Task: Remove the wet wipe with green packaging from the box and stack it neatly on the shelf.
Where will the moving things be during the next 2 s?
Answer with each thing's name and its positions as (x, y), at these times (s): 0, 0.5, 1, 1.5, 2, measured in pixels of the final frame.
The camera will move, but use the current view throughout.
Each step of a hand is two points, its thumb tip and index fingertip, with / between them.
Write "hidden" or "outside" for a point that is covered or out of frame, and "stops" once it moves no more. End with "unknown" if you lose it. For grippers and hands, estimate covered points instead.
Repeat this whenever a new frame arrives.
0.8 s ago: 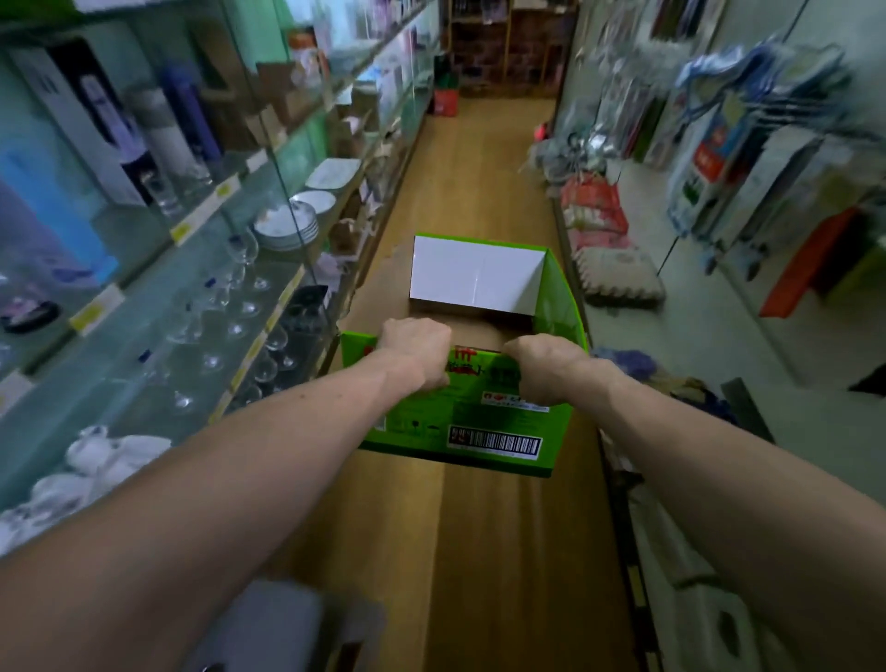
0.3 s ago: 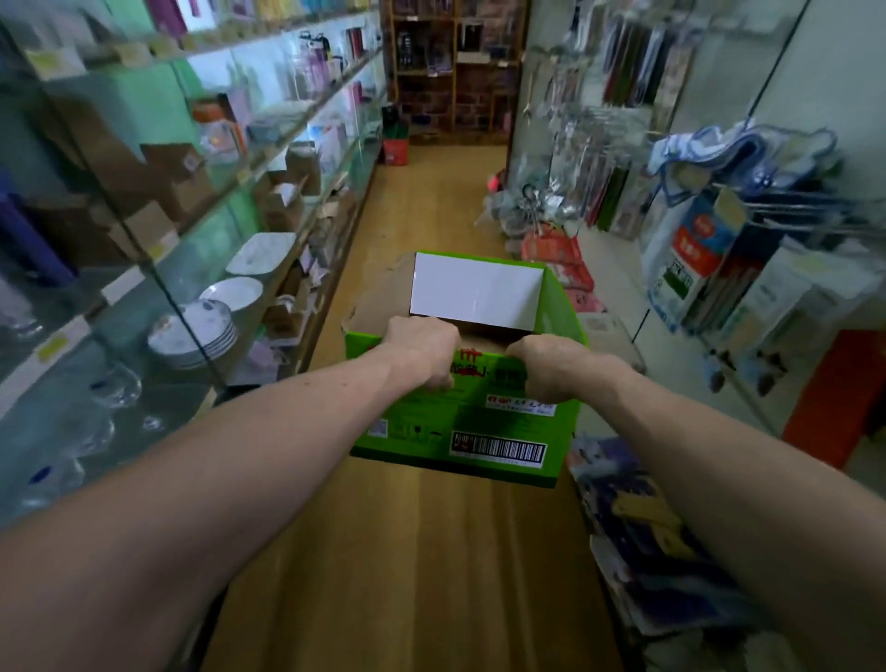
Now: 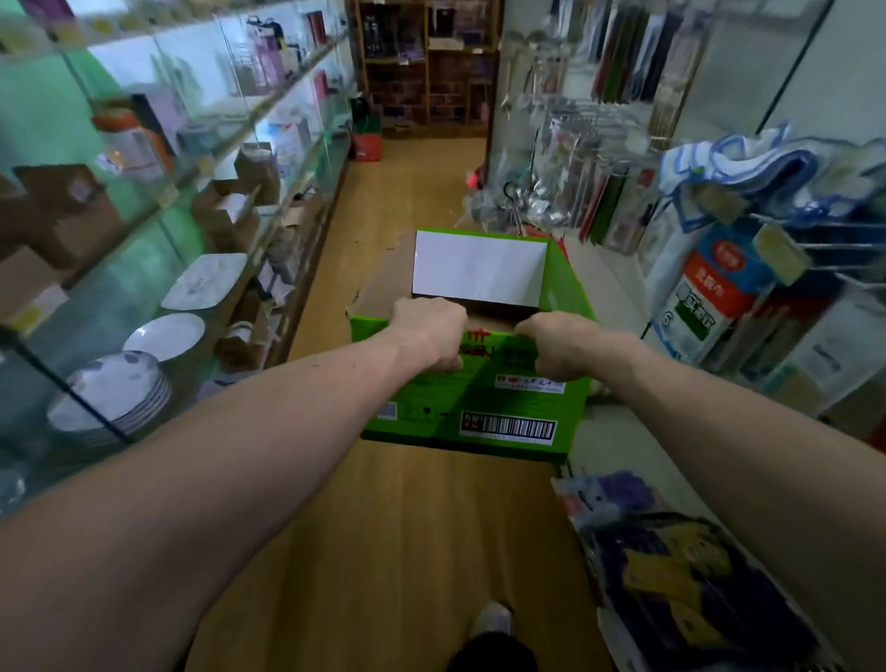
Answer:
green open cardboard box: (472, 341) (487, 241) (482, 246) (479, 289) (478, 306)
left hand: (467, 360)/(456, 332) (484, 254)/(474, 246) (476, 258)/(470, 254) (473, 309)/(472, 307) (474, 332)/(473, 329)
right hand: (533, 356)/(518, 349) (526, 248)/(516, 251) (507, 255)/(497, 257) (498, 307)/(494, 305) (495, 333)/(490, 330)

